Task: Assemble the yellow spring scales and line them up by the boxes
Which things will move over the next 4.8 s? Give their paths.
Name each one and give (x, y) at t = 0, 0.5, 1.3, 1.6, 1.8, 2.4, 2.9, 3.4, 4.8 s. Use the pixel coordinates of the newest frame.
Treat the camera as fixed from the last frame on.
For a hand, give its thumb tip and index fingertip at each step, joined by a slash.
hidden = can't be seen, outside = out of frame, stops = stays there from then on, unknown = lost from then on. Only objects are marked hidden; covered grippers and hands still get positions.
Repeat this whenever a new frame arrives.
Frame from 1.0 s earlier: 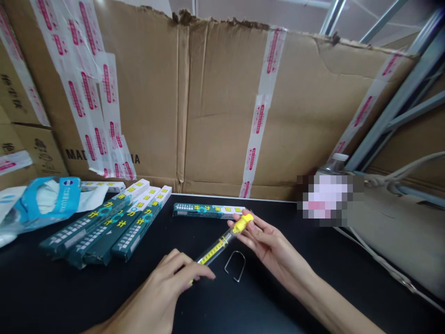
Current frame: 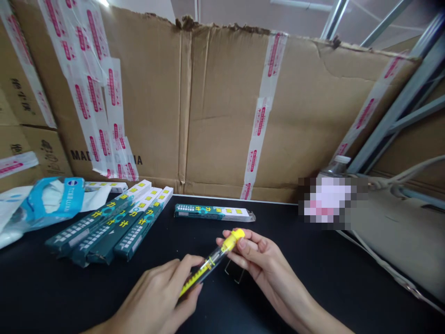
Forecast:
yellow spring scale: (205, 268) (200, 267) (197, 273) (195, 275) (193, 276) (193, 276) (185, 272) (175, 267) (170, 277)
U-shaped metal wire handle: (234, 272) (234, 272) (234, 272) (234, 272) (234, 272) (234, 272) (234, 272) (236, 255) (216, 296)
left hand: (190, 282)/(203, 271) (190, 277)/(200, 264) (190, 276)/(195, 275) (189, 280)/(192, 268) (188, 280)/(189, 276) (194, 282)/(189, 268) (187, 277)/(191, 259) (179, 268)/(192, 253) (193, 277)/(191, 277)
right hand: (236, 239)/(231, 235) (239, 234)/(230, 233) (233, 245)/(224, 236) (229, 248)/(221, 242) (228, 249)/(221, 244) (227, 250)/(220, 245) (231, 250)/(225, 243) (233, 243)/(229, 246) (220, 283)/(210, 267)

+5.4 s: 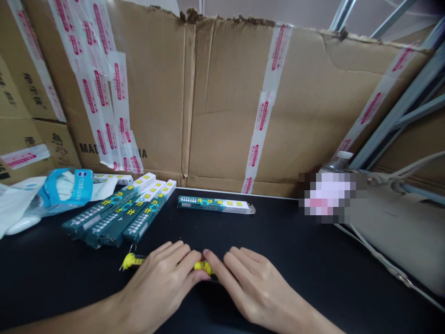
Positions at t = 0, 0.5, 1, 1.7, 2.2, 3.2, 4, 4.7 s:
yellow spring scale: (168, 264) (167, 265) (170, 265) (169, 265) (172, 267) (170, 271) (172, 262) (177, 260)
U-shaped metal wire handle: (212, 276) (211, 268) (214, 270) (210, 270) (211, 269) (215, 272) (211, 269) (209, 257)
left hand: (205, 266)/(201, 267) (196, 271)/(201, 265) (207, 276)/(206, 263) (202, 266)/(200, 266) (203, 264)/(200, 266) (208, 264)/(200, 272) (209, 265)/(201, 267) (207, 270)/(197, 264)
right hand: (222, 271)/(207, 252) (209, 276)/(216, 281) (224, 263)/(214, 258) (220, 264)/(209, 248) (223, 262)/(213, 261) (226, 259)/(210, 264) (204, 281)/(207, 257) (209, 276)/(214, 266)

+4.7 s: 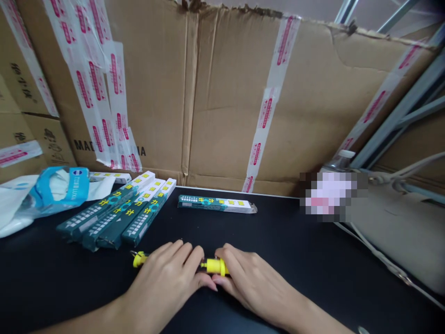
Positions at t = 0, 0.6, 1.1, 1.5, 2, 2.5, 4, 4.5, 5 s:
yellow spring scale: (179, 263) (183, 258) (193, 251) (199, 265) (198, 259) (213, 237) (295, 189) (311, 186) (311, 186)
U-shaped metal wire handle: (214, 262) (211, 253) (222, 247) (242, 267) (237, 260) (236, 228) (306, 181) (324, 178) (326, 177)
long teal and white box: (216, 204) (216, 204) (216, 204) (216, 204) (216, 204) (216, 204) (210, 203) (202, 220) (195, 233)
left hand: (211, 272)/(200, 266) (209, 262)/(199, 256) (202, 255)/(198, 249) (210, 271)/(206, 260) (206, 259)/(207, 266) (199, 257)/(206, 234) (245, 213)/(254, 203) (225, 231)/(258, 231) (214, 236)/(241, 241)
right hand: (213, 280)/(217, 268) (218, 268)/(216, 245) (229, 241)/(218, 238) (245, 236)/(229, 242) (241, 234)/(229, 239) (245, 219)/(236, 210) (285, 192)/(294, 172) (300, 185)/(311, 166) (312, 184)/(313, 167)

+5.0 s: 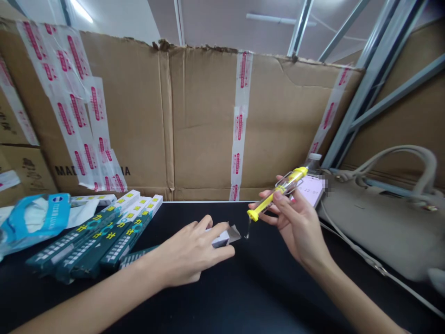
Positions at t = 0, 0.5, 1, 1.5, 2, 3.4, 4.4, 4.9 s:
yellow spring scale: (277, 193) (269, 198) (262, 203) (256, 209) (260, 207) (229, 227) (224, 229) (226, 231)
U-shaped metal wire handle: (287, 184) (278, 189) (271, 194) (268, 199) (273, 200) hidden hidden hidden
long teal and white box: (179, 250) (199, 250) (205, 252) (202, 247) (204, 248) (195, 239) stops
left hand: (197, 251)/(224, 253) (196, 258)/(232, 252) (202, 263)/(238, 258) (198, 258)/(228, 256) (202, 258)/(229, 258) (205, 241)/(230, 241) (206, 240)/(215, 220) (211, 243)/(223, 218)
right hand: (275, 191)/(278, 174) (266, 199)/(271, 177) (254, 208)/(264, 182) (253, 209)/(260, 188) (253, 205)/(263, 192) (232, 229)/(224, 208) (228, 226)/(219, 222) (227, 226)/(221, 225)

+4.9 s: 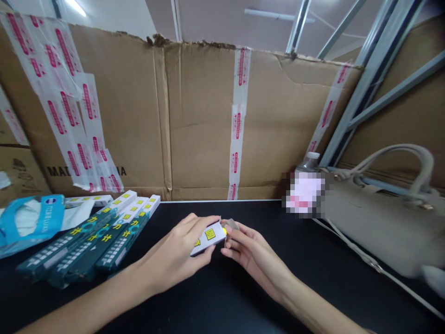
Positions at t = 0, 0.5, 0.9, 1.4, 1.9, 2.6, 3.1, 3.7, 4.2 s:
long teal and white box: (195, 243) (190, 243) (187, 245) (188, 245) (191, 248) (193, 248) (193, 249) (187, 240) (173, 260)
left hand: (209, 245)/(221, 219) (207, 247)/(221, 219) (204, 246)/(222, 223) (208, 249)/(219, 205) (208, 250)/(222, 228) (207, 249)/(217, 233) (206, 250)/(215, 235) (198, 238)/(204, 226) (190, 201)/(191, 193)
right hand: (226, 227)/(219, 225) (216, 250)/(219, 216) (222, 236)/(217, 221) (225, 230)/(221, 216) (222, 233)/(220, 216) (221, 234)/(219, 232) (220, 234)/(217, 235) (221, 272)/(209, 222) (207, 278)/(199, 229)

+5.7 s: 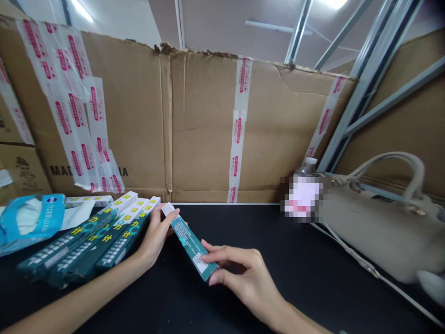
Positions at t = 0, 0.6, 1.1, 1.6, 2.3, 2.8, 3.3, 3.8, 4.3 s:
long teal and white box: (190, 242) (203, 218) (189, 236) (177, 239) (166, 241) (193, 236) (195, 237) (158, 269) (181, 262)
long teal and white box: (129, 234) (129, 234) (129, 234) (129, 234) (142, 235) (176, 240) (178, 237) (159, 243) (174, 250)
long teal and white box: (106, 238) (106, 238) (106, 238) (106, 238) (122, 244) (157, 253) (158, 250) (134, 250) (152, 255)
long teal and white box: (90, 244) (90, 244) (90, 244) (90, 244) (102, 254) (138, 257) (140, 255) (115, 249) (133, 255)
long teal and white box: (85, 234) (85, 234) (85, 234) (99, 225) (100, 239) (131, 245) (134, 244) (116, 234) (136, 234)
long teal and white box: (60, 247) (60, 247) (60, 247) (64, 251) (69, 255) (116, 235) (118, 245) (108, 233) (119, 240)
right hand: (205, 280)/(201, 264) (210, 257)/(207, 246) (203, 292)/(189, 255) (199, 278)/(183, 250) (143, 303)/(152, 258) (194, 256)/(189, 219) (202, 232)/(194, 218) (168, 302)/(163, 252) (195, 268)/(202, 205)

